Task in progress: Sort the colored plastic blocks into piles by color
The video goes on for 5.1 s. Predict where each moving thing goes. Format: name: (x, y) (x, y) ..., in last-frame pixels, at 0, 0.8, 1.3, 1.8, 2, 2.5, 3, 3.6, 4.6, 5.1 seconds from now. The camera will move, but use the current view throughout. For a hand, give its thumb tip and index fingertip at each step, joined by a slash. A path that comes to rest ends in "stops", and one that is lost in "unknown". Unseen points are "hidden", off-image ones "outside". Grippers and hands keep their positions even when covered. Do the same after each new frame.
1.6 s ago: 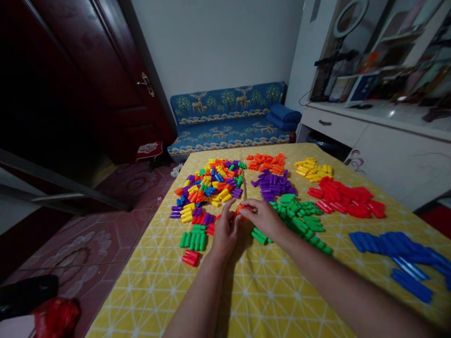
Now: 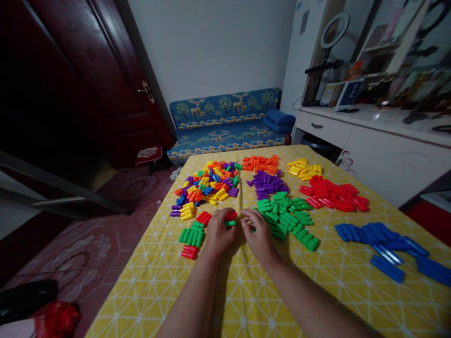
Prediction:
red plastic block: (231, 217) (281, 193) hidden hidden hidden hidden hidden hidden hidden hidden
small green block: (230, 223) (228, 221) (221, 218) (220, 211) (228, 212) (242, 217) (287, 198) hidden hidden hidden
small purple block: hidden hidden hidden (228, 210) (237, 212) (250, 223) (269, 217) (288, 210) hidden hidden
left hand: (233, 223)/(236, 213) (238, 216)/(240, 206) (235, 210)/(234, 205) (206, 202)/(226, 197) (211, 202)/(234, 199) (226, 207)/(248, 204) (231, 210)/(247, 205) (234, 212)/(245, 206) unknown
right hand: (245, 222)/(239, 212) (285, 197)/(286, 193) (303, 197)/(303, 193) (286, 196)/(284, 189) (263, 207)/(260, 197) (247, 219)/(238, 211) (283, 198)/(287, 193) (286, 197)/(290, 194) outside/(223, 286) unknown

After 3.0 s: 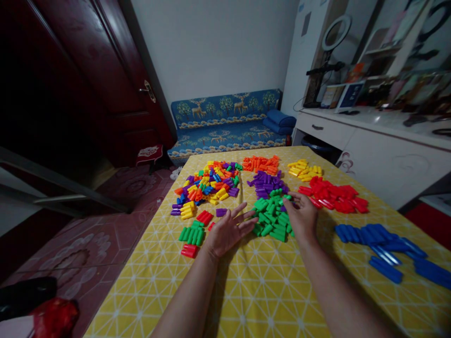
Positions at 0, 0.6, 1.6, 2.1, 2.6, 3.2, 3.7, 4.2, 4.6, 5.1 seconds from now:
small purple block: (268, 217) (288, 210) hidden hidden hidden hidden hidden hidden hidden hidden
small purple block: (221, 212) (221, 212) (221, 212) (223, 212) (229, 212) (238, 212) hidden hidden hidden hidden
red plastic block: (205, 218) (205, 218) (205, 218) (205, 218) (205, 218) (205, 218) (205, 218) (207, 215) (225, 213) (238, 212)
small red block: (211, 226) (211, 226) (211, 226) hidden hidden hidden hidden hidden hidden (228, 225)
right hand: (283, 198)/(287, 194) (286, 197)/(290, 194) (260, 336)/(226, 281) unknown

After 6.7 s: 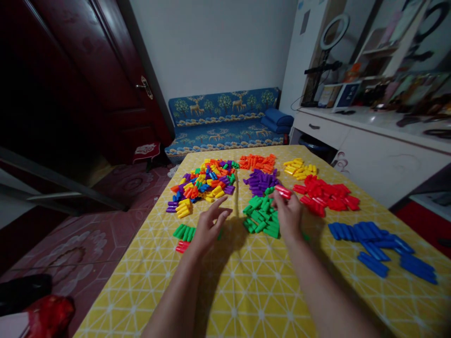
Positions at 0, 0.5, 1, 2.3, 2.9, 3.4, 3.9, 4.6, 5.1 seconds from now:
red three-peg block: (183, 247) hidden hidden (220, 223) (219, 224) (224, 233) (222, 227) (224, 225) (245, 205)
long green block: (185, 233) (195, 235) hidden (221, 209) (220, 209) (232, 217) (259, 201) hidden hidden
green two-peg block: (219, 233) (219, 233) (231, 212) (227, 222) (239, 213) hidden hidden hidden hidden
left hand: (228, 212)/(227, 199) (207, 245)/(195, 220) (237, 211)/(233, 208) (220, 194)/(229, 196) (218, 194)/(229, 196) (228, 199)/(243, 197) (220, 195)/(239, 198) (215, 195)/(237, 196) (222, 198)/(227, 198)
right hand: (277, 193)/(276, 194) (308, 191)/(301, 191) (276, 193)/(268, 192) (261, 198)/(266, 186) (246, 209)/(242, 210) (239, 215)/(235, 203) (257, 200)/(257, 195) (224, 229)/(219, 220) (245, 207)/(246, 200)

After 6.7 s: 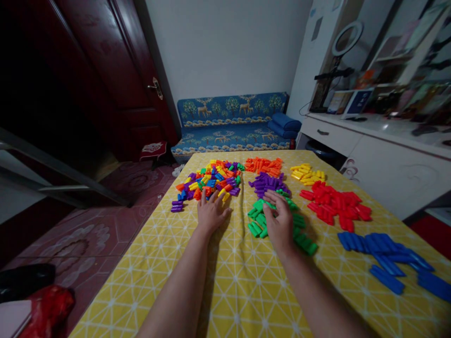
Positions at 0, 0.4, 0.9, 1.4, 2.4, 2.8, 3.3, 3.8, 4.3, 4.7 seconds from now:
yellow plastic block: hidden hidden hidden hidden (227, 221) (229, 215) (232, 209) stops
orange plastic block: hidden hidden hidden (221, 206) (248, 205) (246, 209) (272, 165) hidden hidden hidden
yellow plastic block: hidden (227, 197) (232, 201) (238, 199) stops
left hand: (229, 208)/(224, 194) (225, 202)/(225, 205) (226, 211)/(230, 208) (222, 195)/(220, 192) (231, 233)/(233, 210) (231, 208)/(236, 203) stops
right hand: (268, 203)/(266, 194) (262, 205)/(259, 199) (258, 207)/(253, 203) (246, 218)/(238, 210) (251, 209)/(253, 208) (250, 208)/(252, 201) (265, 172)/(268, 162) (261, 193)/(261, 186) (263, 217)/(263, 199) (268, 217)/(265, 211)

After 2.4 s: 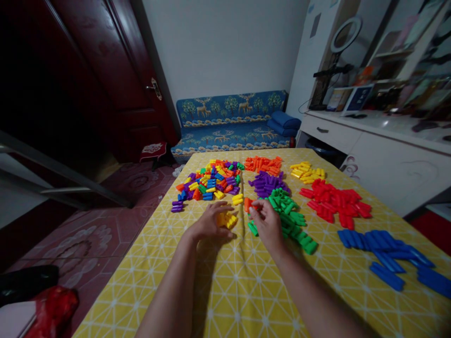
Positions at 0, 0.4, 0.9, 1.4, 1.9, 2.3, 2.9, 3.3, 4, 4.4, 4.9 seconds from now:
yellow plastic block: (227, 221) (229, 215) (232, 208) (232, 209) (232, 208) (232, 209) (233, 210) (242, 215) (296, 172) hidden hidden
orange plastic block: (248, 205) (245, 208) (272, 164) hidden hidden hidden hidden hidden hidden hidden hidden
yellow plastic block: hidden hidden hidden hidden hidden hidden hidden hidden (228, 215) (230, 209) (269, 184)
left hand: (231, 233)/(233, 210) (231, 207)/(236, 202) (233, 208)/(235, 202) (233, 208)/(234, 203) (234, 208)/(235, 203) (234, 208)/(235, 203) (239, 212)/(235, 199) (243, 216)/(242, 204) (229, 199)/(235, 199) (220, 198)/(233, 194) unknown
right hand: (251, 208)/(253, 207) (249, 208)/(252, 200) (265, 171)/(268, 161) (261, 192)/(261, 185) (263, 216)/(262, 198) (268, 216)/(265, 210) (253, 209)/(249, 202) (242, 222)/(236, 208) (288, 179)/(294, 168) (234, 213)/(227, 199) (272, 184)/(271, 179)

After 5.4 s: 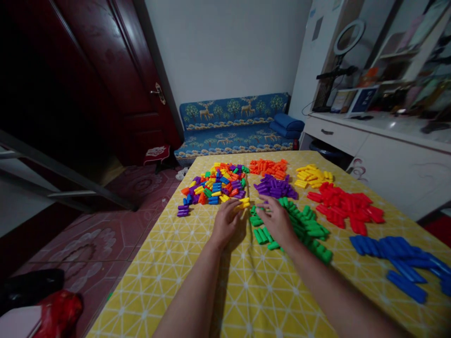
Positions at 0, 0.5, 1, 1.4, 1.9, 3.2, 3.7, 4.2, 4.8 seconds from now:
yellow plastic block: (245, 202) (245, 204) (249, 215) (248, 217) (282, 190) hidden hidden hidden hidden
purple three-peg block: (183, 210) (183, 210) (183, 210) (213, 207) (242, 214) hidden hidden hidden hidden
bunch of mixed-color blocks: hidden hidden hidden hidden hidden (218, 191) (218, 195) (221, 216) (219, 224)
left hand: (243, 213)/(245, 204) (246, 216)/(249, 208) (216, 203)/(216, 197) (212, 210)/(215, 201) (245, 216)/(242, 208) (221, 206)/(225, 203) (235, 197)/(230, 185) (232, 222)/(229, 211) (246, 202)/(246, 196)
right hand: (259, 208)/(259, 197) (254, 218)/(252, 205) (252, 219)/(250, 216) (251, 220)/(249, 216) (284, 190)/(284, 188) (232, 241)/(225, 239) (238, 232)/(230, 233) (239, 228)/(233, 230) (244, 222)/(238, 224)

